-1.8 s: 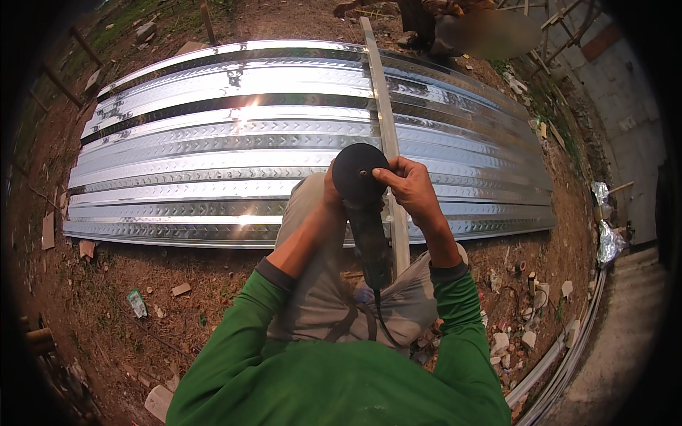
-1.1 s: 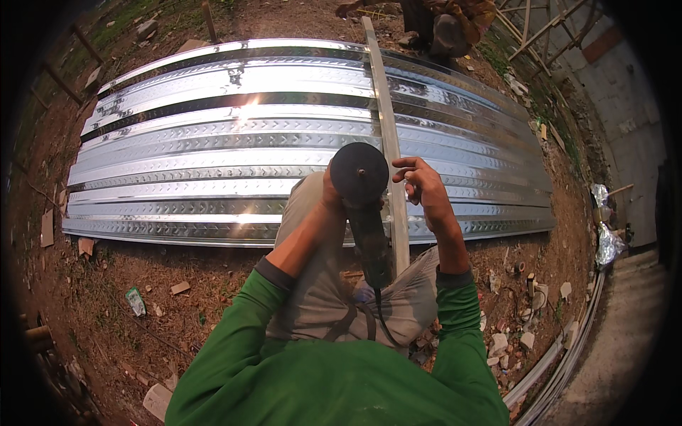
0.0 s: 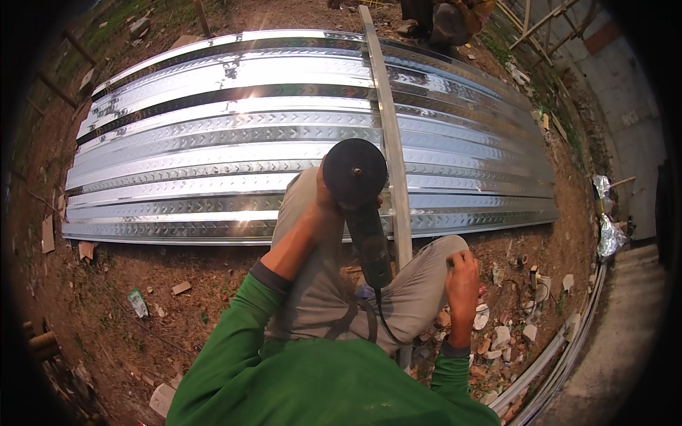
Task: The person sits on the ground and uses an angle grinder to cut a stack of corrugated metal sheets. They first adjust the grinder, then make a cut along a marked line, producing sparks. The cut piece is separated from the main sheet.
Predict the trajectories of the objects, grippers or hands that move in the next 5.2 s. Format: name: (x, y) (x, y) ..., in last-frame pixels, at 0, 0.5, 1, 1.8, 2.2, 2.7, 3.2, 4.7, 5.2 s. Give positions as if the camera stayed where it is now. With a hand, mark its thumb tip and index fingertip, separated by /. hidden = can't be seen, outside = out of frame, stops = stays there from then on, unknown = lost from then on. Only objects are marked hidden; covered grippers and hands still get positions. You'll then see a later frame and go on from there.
small metal lock nut: hidden (394, 179) (366, 171) stops
left hand: (339, 166)/(367, 168) (344, 159)/(373, 156) (340, 152)/(372, 150) (338, 151)/(372, 149) (337, 150)/(372, 150) (339, 152)/(373, 151) (339, 150)/(374, 150) (339, 149)/(372, 147) (345, 150)/(372, 149)
right hand: (452, 269)/(453, 260) (396, 193)/(398, 172) (372, 184)/(371, 163) (377, 181)/(375, 163) (374, 186)/(379, 163) (379, 178)/(373, 162) (376, 182)/(375, 165) (385, 180)/(378, 163) (413, 186)/(388, 170)

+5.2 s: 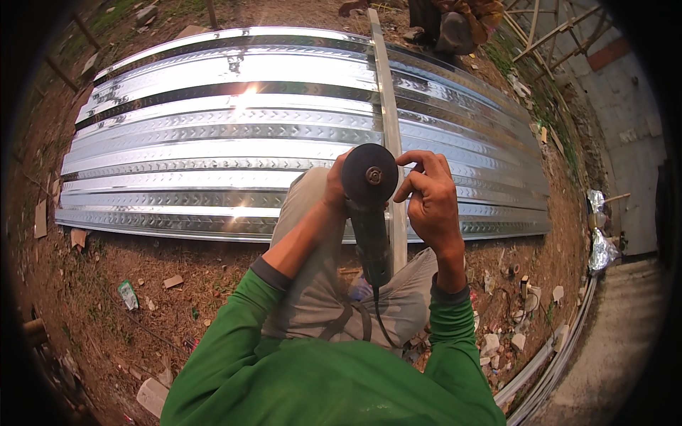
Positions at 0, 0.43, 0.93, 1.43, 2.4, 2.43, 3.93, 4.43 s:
angle grinder: (369, 223) (369, 223) (369, 224) (378, 217) (360, 215) (357, 214) (351, 203) (345, 201)
left hand: (349, 152)/(376, 152) (350, 155)/(376, 155) (360, 157)/(383, 166) (366, 162)/(401, 180) (336, 166)/(374, 176) (336, 167)/(374, 176) (336, 159)/(373, 166) (337, 160)/(372, 168)
right hand: (416, 192)/(392, 174) (417, 191)/(391, 182) (378, 158)/(381, 157) (421, 124)/(408, 149) (385, 124)/(378, 152) (383, 120)/(376, 152) (379, 113)/(375, 145) (374, 118)/(362, 138)

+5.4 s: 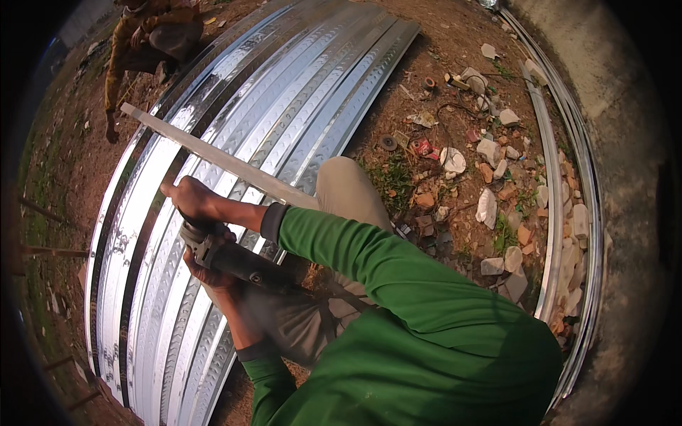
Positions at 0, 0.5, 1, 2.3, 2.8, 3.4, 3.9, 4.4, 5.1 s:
angle grinder: (227, 257) (227, 256) (227, 256) (273, 220) (383, 157) (398, 200) (401, 201) (402, 182) (340, 184)
long grey metal bar: (241, 170) (241, 170) (241, 170) (241, 170) (241, 170) (241, 170) (241, 170) (241, 170) (266, 183)
small metal lock nut: hidden hidden hidden (274, 138) (368, 85) (388, 138) (393, 154) (394, 139) hidden
left hand: (184, 251)/(203, 224) (184, 253)/(203, 227) (185, 249)/(202, 224) (201, 172)/(245, 151) (392, 266)/(378, 241) (420, 282)/(397, 272) (400, 279)/(393, 281) (415, 321)/(409, 303) (275, 197)/(243, 171)
right hand: (164, 187)/(187, 208) (168, 184)/(186, 199) (182, 198)/(182, 195) (307, 220)/(261, 261) (387, 148)/(361, 152) (403, 215)/(388, 219) (401, 221)/(394, 224) (399, 198)/(393, 199) (353, 197)/(359, 174)

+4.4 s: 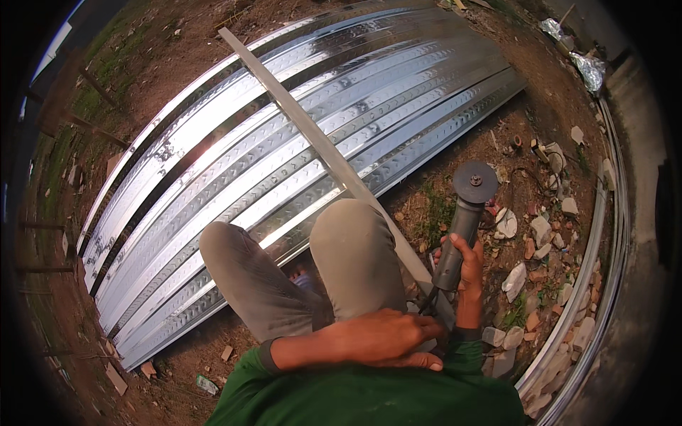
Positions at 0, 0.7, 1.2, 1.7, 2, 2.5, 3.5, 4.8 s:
angle grinder: (465, 224) (402, 196) (399, 205) (395, 199) (385, 185) (351, 135) (333, 125) (285, 74)
long grey metal bar: (334, 160) (336, 162) (335, 162) (334, 159) (335, 161) (318, 139) (313, 135) (285, 101)
left hand: (426, 356)/(426, 337) (338, 180)/(318, 141) (340, 182)/(319, 142) (339, 182)/(319, 142) (340, 184)/(320, 143) (322, 158)/(301, 123) (323, 160)/(302, 126) (312, 145)/(289, 111)
right hand: (456, 237)/(449, 235) (409, 214)/(422, 196) (408, 222)/(418, 206) (401, 216)/(413, 199) (390, 202)/(401, 188) (356, 150)/(368, 140) (336, 139)/(350, 130) (286, 85)/(297, 81)

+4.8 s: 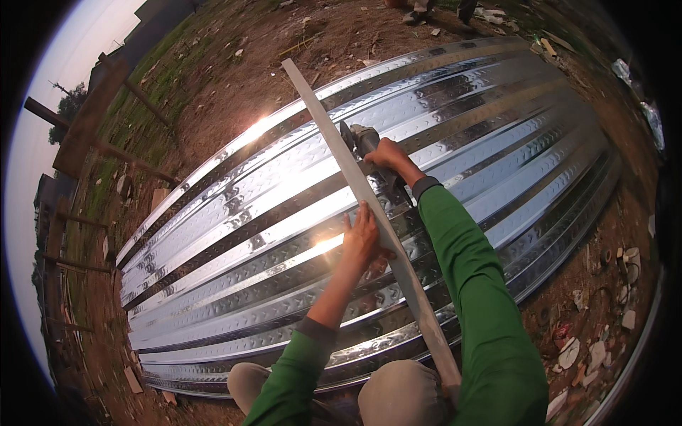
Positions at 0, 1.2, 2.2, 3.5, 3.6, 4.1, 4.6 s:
angle grinder: (365, 144) (348, 96) (330, 87) (523, 304) (519, 298) (490, 265) (485, 283)
long grey metal bar: (364, 197) (346, 164) (344, 158) (413, 149) (392, 135) (414, 126) (414, 126)
small metal lock nut: hidden hidden hidden (532, 258) (527, 254) (494, 228) (485, 239)
left hand: (392, 261)/(368, 207) (381, 239)/(373, 221) (383, 243)/(375, 224) (435, 166)/(406, 161) (382, 128)/(357, 129) (324, 106)/(318, 104) (267, 326)/(268, 314)
right hand: (367, 162)/(381, 154) (346, 110)/(363, 104) (326, 97)/(342, 94) (508, 310)/(517, 304) (499, 303)/(508, 300) (476, 282)/(485, 278) (472, 299)/(478, 301)

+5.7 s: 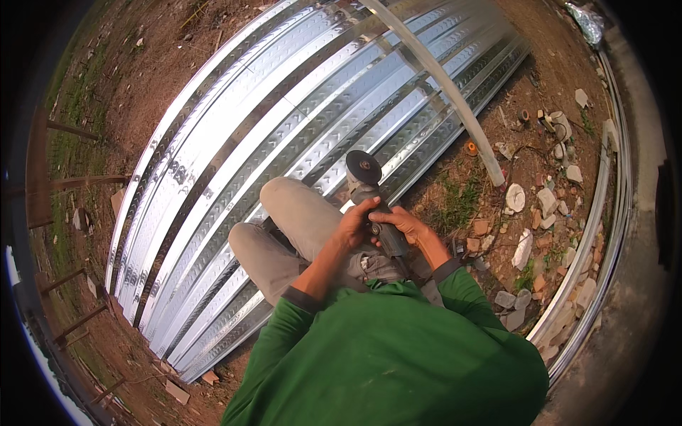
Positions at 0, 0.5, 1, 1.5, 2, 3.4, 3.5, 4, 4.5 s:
angle grinder: (370, 200) (374, 205) (379, 199) (378, 199) (379, 199) (387, 207) (388, 207) (390, 208) (418, 251)
left hand: (375, 198)/(384, 205) (389, 205)/(387, 213) (396, 201)/(395, 211) (392, 201)/(391, 209) (392, 203)/(391, 210) (400, 208)/(403, 216) (402, 210)/(404, 218) (404, 209)/(406, 220) (416, 221)/(416, 230)
right hand: (373, 215)/(370, 220) (388, 234)/(399, 213) (392, 229)/(403, 209) (392, 228)/(401, 208) (392, 228)/(401, 208) (397, 237)/(408, 221) (399, 238)/(409, 222) (402, 238)/(412, 222) (409, 243)/(410, 250)

